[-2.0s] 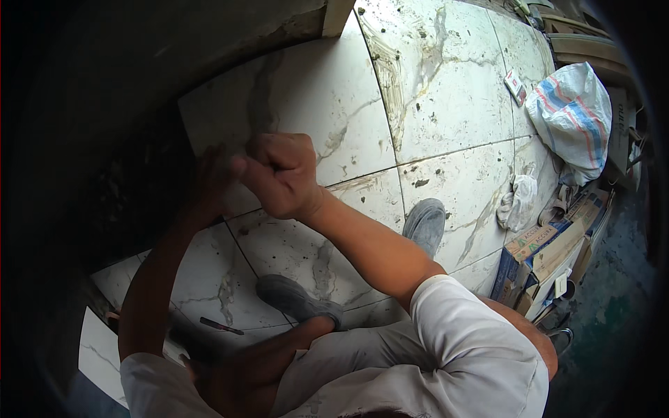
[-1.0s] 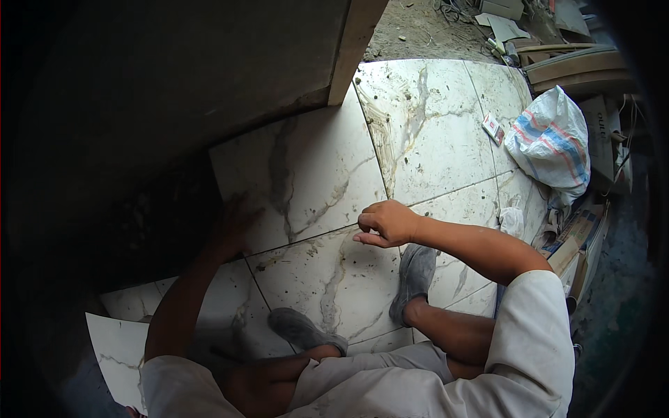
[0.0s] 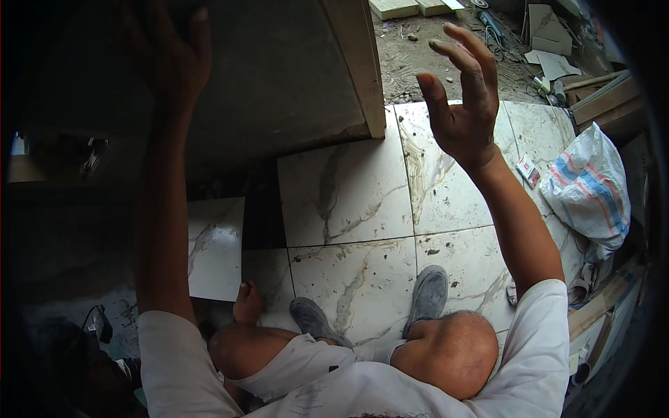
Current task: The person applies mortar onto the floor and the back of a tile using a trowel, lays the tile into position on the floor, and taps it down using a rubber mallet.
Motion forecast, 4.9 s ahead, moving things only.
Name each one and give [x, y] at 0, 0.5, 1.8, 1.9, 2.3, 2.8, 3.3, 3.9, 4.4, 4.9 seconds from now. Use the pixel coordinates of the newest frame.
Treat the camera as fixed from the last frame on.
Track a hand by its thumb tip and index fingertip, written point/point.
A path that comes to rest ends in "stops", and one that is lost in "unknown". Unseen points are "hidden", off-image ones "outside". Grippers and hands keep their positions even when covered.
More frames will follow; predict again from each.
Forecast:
left hand: [214, 13]/outside [257, 96]/[221, 65] [266, 189]/[260, 177] [254, 191]/[246, 180] [257, 212]/[252, 199] [346, 236]/[316, 215] [357, 240]/[311, 234] [364, 226]/[335, 219] [364, 229]/[334, 217] [388, 221]/[385, 218]
right hand: [417, 80]/[436, 49] [188, 17]/outside [424, 232]/[430, 217] [421, 229]/[427, 214] [432, 204]/[438, 194] [476, 190]/[482, 184] [454, 157]/[461, 148] [363, 161]/[366, 143] unknown

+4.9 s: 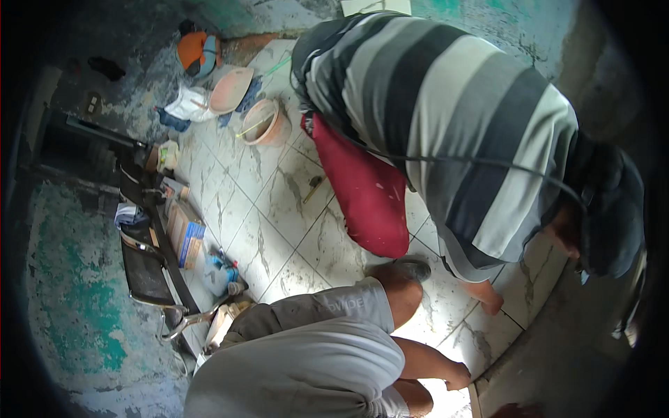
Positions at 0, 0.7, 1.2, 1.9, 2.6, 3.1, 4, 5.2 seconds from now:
rubber mallet with orange head and green handle: hidden [283, 62] [283, 62] [283, 62] [292, 72] [250, 72] [142, 352] [468, 356]
left hand: [440, 382]/[442, 380] [209, 312]/[223, 325] [187, 172]/[185, 180] [187, 134]/[193, 134] [280, 91]/[281, 89] [236, 91]/[240, 92] [220, 168]/[239, 162] [451, 309]/[473, 307]
right hand: [526, 396]/[542, 400] [370, 403]/[401, 391] [196, 219]/[226, 213] [236, 94]/[255, 91] [173, 157]/[172, 173] [185, 134]/[190, 147] [159, 317]/[163, 317] [441, 358]/[439, 357]

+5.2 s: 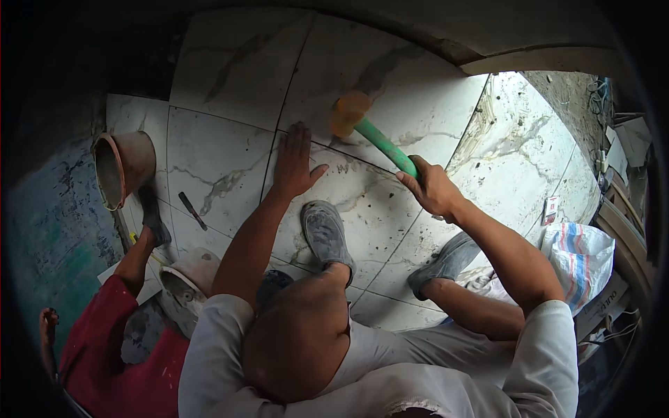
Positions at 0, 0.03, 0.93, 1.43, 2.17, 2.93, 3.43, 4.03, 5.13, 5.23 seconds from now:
rubber mallet with orange head and green handle: [371, 132] [365, 128] [346, 156] [372, 175] [418, 194] [519, 134] [448, 178] [375, 132] [277, 51] [267, 41]
right hand: [399, 175]/[408, 165] [396, 173]/[405, 164] [386, 193]/[398, 186] [400, 204]/[412, 197] [426, 216]/[435, 205] [500, 172]/[509, 168] [465, 209]/[472, 203] [405, 178]/[418, 165] [304, 40]/[297, 32] [302, 37]/[298, 28]

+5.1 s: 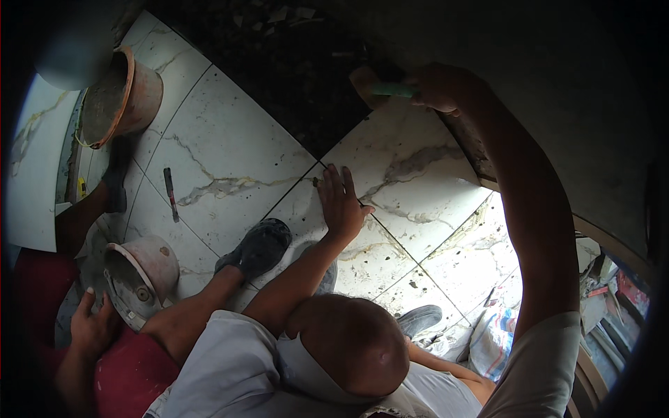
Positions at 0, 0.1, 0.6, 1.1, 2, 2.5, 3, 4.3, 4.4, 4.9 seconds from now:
rubber mallet with orange head and green handle: [384, 89] [381, 73] [376, 115] [442, 230] [441, 259] [473, 284] [480, 279] stops
left hand: [372, 208]/[346, 168] [374, 209]/[347, 169] [371, 208]/[345, 168] [354, 196]/[338, 144] [335, 181]/[327, 131] [318, 178]/[302, 129] [311, 189]/[299, 138] [325, 187]/[314, 136] [328, 186]/[317, 136] [379, 233]/[402, 193]
right hand: [412, 98]/[403, 82] [414, 94]/[407, 80] [398, 128]/[388, 112] [420, 262]/[441, 241] [428, 287]/[436, 267] [468, 286]/[468, 285] [489, 156]/[484, 156] [488, 152]/[485, 150] [489, 157]/[486, 154] [473, 286]/[481, 280]

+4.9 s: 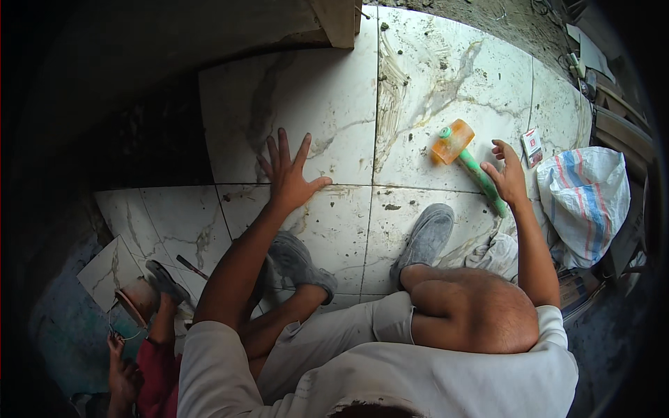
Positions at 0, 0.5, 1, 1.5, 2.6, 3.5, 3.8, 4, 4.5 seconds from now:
rubber mallet with orange head and green handle: [468, 160] [413, 167] [377, 172] [263, 135] [174, 103] [247, 119] [279, 131] [282, 144] [341, 142]
left hand: [322, 182]/[302, 134] [341, 176]/[313, 125] [298, 167]/[241, 161] [302, 171]/[243, 160] [300, 169]/[250, 159] [258, 170]/[221, 168] stops
right hand: [486, 158]/[497, 141] [433, 188]/[439, 170] [412, 183]/[404, 164] [323, 137]/[310, 109] [189, 105]/[198, 92] [275, 124]/[265, 102] [310, 139]/[300, 117] [319, 152]/[312, 130] [377, 163]/[373, 137]

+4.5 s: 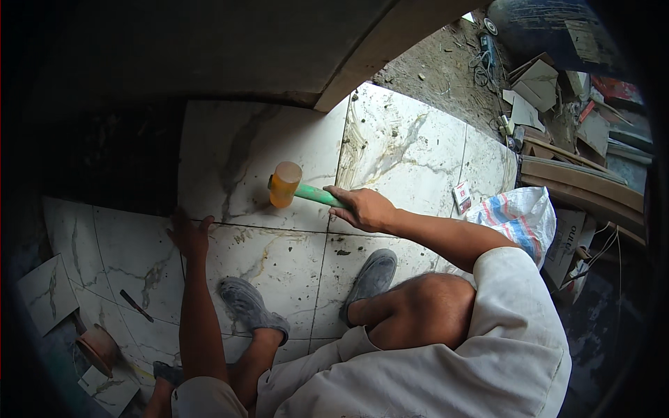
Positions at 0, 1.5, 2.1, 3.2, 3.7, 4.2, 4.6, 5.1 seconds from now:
rubber mallet with orange head and green handle: [306, 192] [303, 196] [356, 177] [385, 183] [385, 183] [388, 177] [281, 184] [211, 192]
left hand: [212, 218]/[178, 208] [208, 218]/[177, 206] [298, 235]/[246, 215] [287, 238]/[230, 221] [291, 234]/[234, 220] [281, 225]/[241, 207] [191, 284]/[183, 284] [208, 226]/[188, 209]
right hand: [333, 212]/[330, 190] [324, 215]/[318, 191] [369, 201]/[373, 184] [330, 80]/[329, 78] [407, 126]/[407, 130] [395, 202]/[401, 189] [324, 197]/[322, 180] [260, 186]/[240, 169]

